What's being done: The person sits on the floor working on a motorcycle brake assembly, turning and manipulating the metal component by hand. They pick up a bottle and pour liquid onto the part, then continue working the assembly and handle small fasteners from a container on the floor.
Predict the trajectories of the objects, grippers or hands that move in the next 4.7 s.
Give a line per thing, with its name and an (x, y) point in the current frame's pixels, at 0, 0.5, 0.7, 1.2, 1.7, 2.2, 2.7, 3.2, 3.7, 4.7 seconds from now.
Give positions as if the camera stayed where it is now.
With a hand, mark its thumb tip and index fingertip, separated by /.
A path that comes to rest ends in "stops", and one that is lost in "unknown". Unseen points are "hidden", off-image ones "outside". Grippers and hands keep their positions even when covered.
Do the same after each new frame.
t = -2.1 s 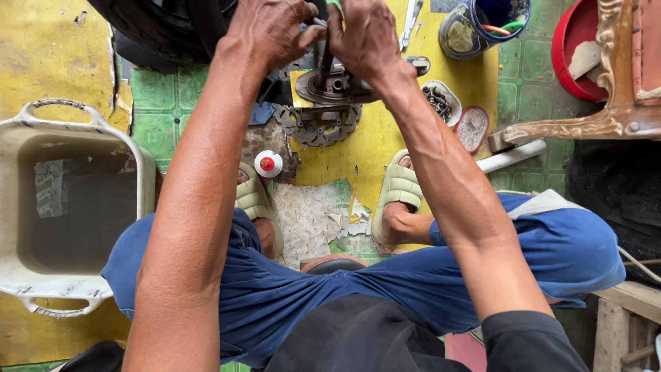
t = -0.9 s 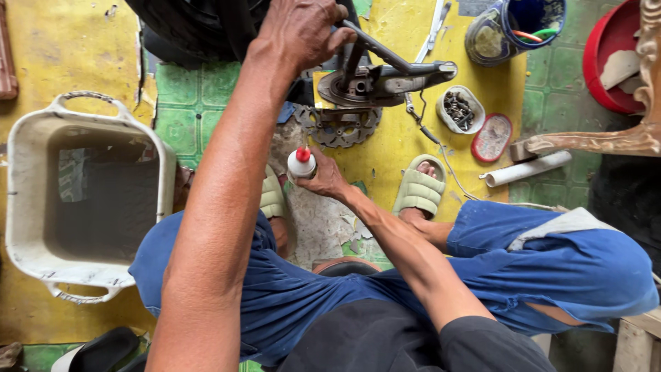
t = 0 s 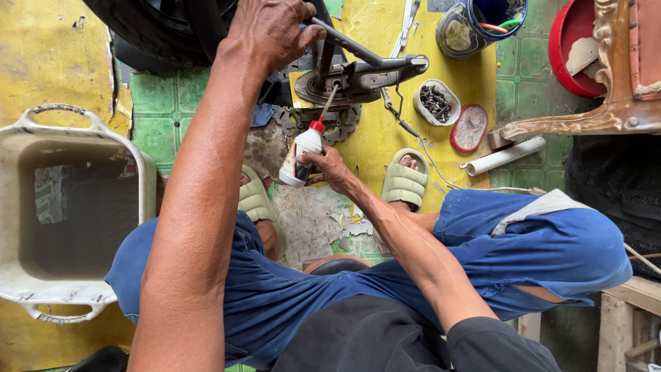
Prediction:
white squeeze bottle with red cap: (301, 157) (295, 152) (294, 151) (293, 150) (295, 156) (293, 162) (267, 159) stops
right hand: (299, 157)/(298, 148) (299, 144)/(292, 149) (300, 142)/(292, 148) (300, 141)/(291, 146) (292, 154)/(293, 150) (276, 172)/(289, 146) (260, 177)/(265, 142) outside (323, 10)/(335, 25) (324, 10)/(338, 33)

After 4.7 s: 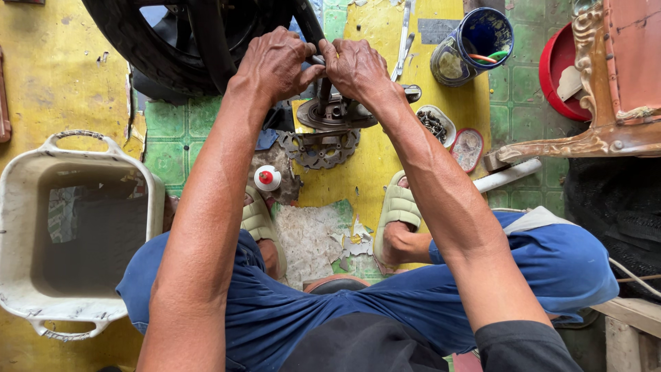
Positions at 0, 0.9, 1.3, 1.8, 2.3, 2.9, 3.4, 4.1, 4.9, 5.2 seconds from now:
white squeeze bottle with red cap: (268, 178) (268, 178) (268, 178) (268, 178) (268, 178) (269, 180) (278, 184) (279, 176) (281, 179) (274, 174)
right hand: (323, 43)/(336, 62) (323, 45)/(334, 56) (322, 40)/(334, 59) (324, 41)/(334, 57) (324, 78)/(316, 75) (261, 200)/(251, 158) (271, 186)/(275, 177) (279, 168)/(273, 172) (270, 191)/(276, 165) (258, 182)/(269, 158)

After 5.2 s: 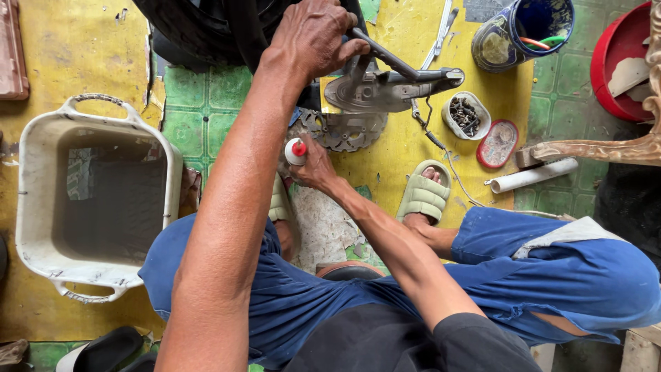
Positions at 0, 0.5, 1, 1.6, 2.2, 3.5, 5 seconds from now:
left hand: (367, 48)/(343, 34) (365, 48)/(341, 34) (356, 44)/(346, 23) (359, 46)/(354, 21) (361, 46)/(354, 24) (360, 46)/(350, 23) (356, 43)/(347, 27)
right hand: (277, 159)/(291, 135) (350, 139)/(339, 143) (359, 18)/(366, 8) (361, 14)/(364, 29) (360, 19)/(365, 26) (310, 369)/(296, 365) (358, 15)/(368, 45)

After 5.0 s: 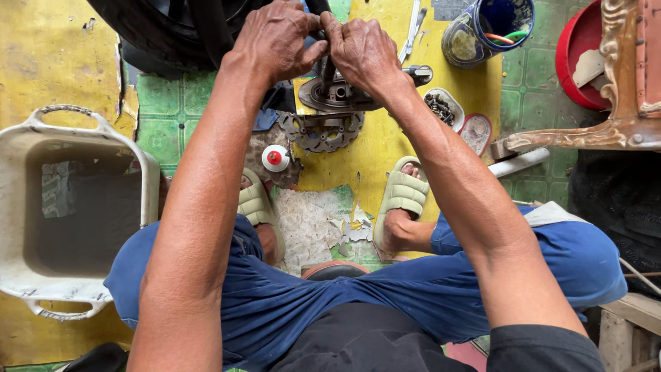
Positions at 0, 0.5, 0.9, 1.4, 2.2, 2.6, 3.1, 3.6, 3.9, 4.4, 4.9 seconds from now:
right hand: (324, 18)/(338, 47) (322, 18)/(335, 45) (322, 16)/(335, 44) (323, 17)/(336, 43) (321, 16)/(342, 47) (321, 17)/(335, 42) (321, 16)/(334, 42) (320, 14)/(341, 44) (321, 15)/(340, 42) (329, 46)/(330, 39) (274, 181)/(276, 134)

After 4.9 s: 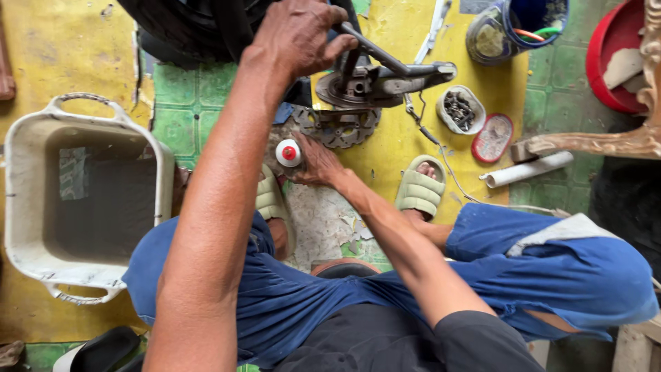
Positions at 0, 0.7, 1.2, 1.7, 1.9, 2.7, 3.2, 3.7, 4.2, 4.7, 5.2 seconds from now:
white squeeze bottle with red cap: (289, 153) (314, 159) (313, 157) (312, 156) (312, 154) (311, 165) (290, 168) stops
left hand: (351, 45)/(336, 31) (353, 43)/(339, 24) (350, 43)/(338, 18) (350, 41)/(336, 18) (351, 41)/(337, 17) (352, 42)/(338, 26) (353, 41)/(339, 22) (352, 41)/(336, 23) (350, 44)/(343, 19) stops
right hand: (287, 176)/(291, 127) (307, 161)/(310, 147) (313, 151)/(307, 155) (314, 148)/(306, 151) (316, 146)/(307, 149) (299, 177)/(308, 148) (287, 179)/(286, 141) (345, 95)/(341, 90) (351, 12)/(359, 26) (353, 9)/(367, 34) (354, 10)/(367, 34)

